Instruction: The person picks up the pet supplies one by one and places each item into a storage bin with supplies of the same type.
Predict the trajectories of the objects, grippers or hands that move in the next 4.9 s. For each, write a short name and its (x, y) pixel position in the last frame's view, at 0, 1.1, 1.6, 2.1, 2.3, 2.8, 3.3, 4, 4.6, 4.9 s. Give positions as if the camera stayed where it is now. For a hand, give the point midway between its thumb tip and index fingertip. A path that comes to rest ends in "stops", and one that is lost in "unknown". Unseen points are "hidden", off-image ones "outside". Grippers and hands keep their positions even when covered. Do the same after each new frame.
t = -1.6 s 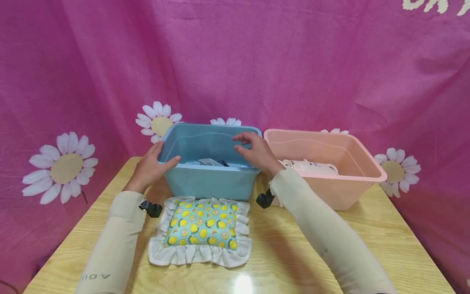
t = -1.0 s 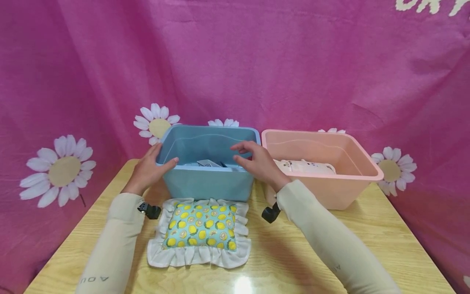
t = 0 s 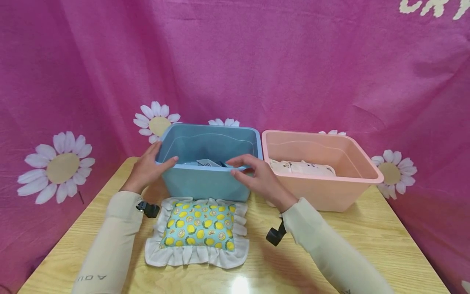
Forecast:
right hand: (233, 168) (222, 191) (217, 200) (211, 209) (208, 213) (205, 217) (202, 223) (204, 230) stops

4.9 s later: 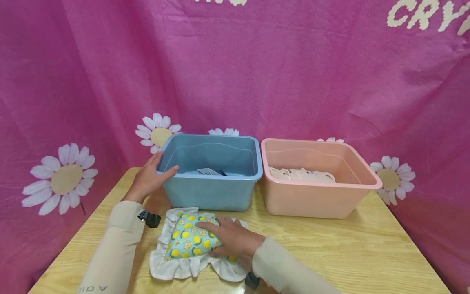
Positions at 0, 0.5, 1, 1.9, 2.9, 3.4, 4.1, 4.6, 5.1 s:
lemon-print pillow with white ruffles: (203, 239) (207, 243) (216, 237) (238, 217) (282, 166) (298, 153) (310, 154) (308, 156) (306, 161)
right hand: (207, 236) (210, 236) (222, 230) (250, 206) (292, 164) (307, 153) (319, 153) (316, 155) (312, 159)

